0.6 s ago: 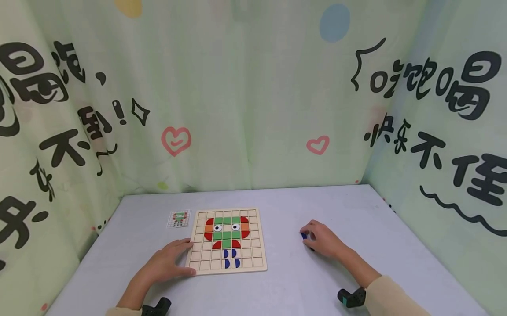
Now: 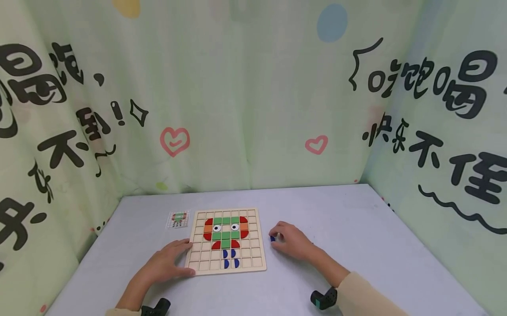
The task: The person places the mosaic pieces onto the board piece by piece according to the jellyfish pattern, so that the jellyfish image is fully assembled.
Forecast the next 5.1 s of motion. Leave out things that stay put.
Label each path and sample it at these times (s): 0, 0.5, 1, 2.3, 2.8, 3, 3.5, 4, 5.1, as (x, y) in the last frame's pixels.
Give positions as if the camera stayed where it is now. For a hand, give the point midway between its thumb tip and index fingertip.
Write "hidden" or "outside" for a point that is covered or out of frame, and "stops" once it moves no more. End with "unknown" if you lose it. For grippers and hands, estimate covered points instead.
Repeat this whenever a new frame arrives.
blue semicircle mosaic piece: (273, 238) (225, 249) (217, 252) (215, 255) (215, 255) (215, 255) (215, 255) (215, 255) hidden
blue semicircle mosaic piece: (311, 246) (311, 246) (311, 246) (311, 246) (291, 250) (289, 250) (285, 244) (282, 243) (215, 262)
right hand: (276, 238) (230, 249) (221, 251) (318, 246) (298, 243) (295, 241) (293, 244) (285, 244) (221, 262)

